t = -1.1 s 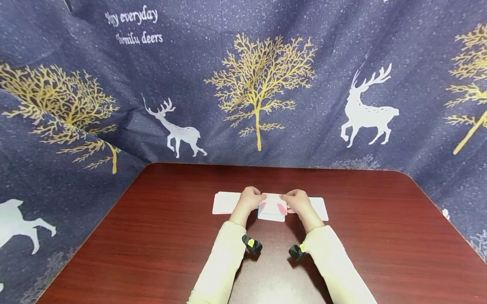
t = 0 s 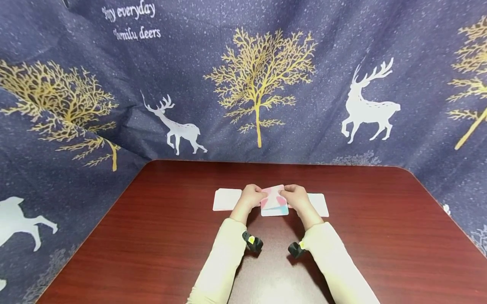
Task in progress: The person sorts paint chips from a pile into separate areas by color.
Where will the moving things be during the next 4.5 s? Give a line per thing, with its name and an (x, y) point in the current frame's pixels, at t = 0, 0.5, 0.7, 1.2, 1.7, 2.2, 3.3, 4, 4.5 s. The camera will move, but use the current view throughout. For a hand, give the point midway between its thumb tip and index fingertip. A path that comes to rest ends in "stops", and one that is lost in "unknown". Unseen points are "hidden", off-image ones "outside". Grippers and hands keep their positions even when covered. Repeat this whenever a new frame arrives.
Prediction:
pink paint chip: (273, 197) (272, 194) (271, 191) (255, 184) (239, 185) (230, 188) (227, 196) stops
left hand: (264, 194) (261, 195) (258, 188) (242, 179) (227, 181) (218, 185) (215, 196) (214, 196) (217, 186)
right hand: (281, 191) (285, 192) (283, 189) (269, 184) (251, 184) (242, 188) (237, 198) (236, 198) (243, 194)

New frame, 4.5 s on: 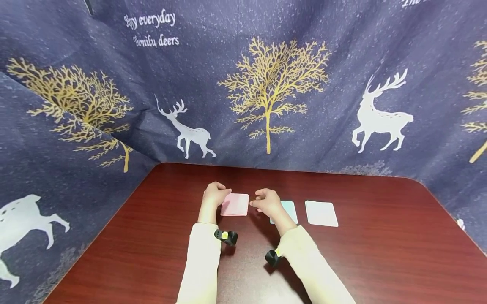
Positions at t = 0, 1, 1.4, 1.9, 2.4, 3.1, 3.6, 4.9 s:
light blue paint chip: (285, 212) (285, 212) (285, 212) (284, 212) (282, 212) (279, 211) (279, 208) (317, 203)
left hand: (226, 190) (256, 192) (264, 199) (273, 211) (272, 208) (268, 209) (268, 206) (301, 200)
right hand: (251, 199) (283, 198) (289, 201) (293, 207) (292, 207) (291, 210) (292, 207) (330, 200)

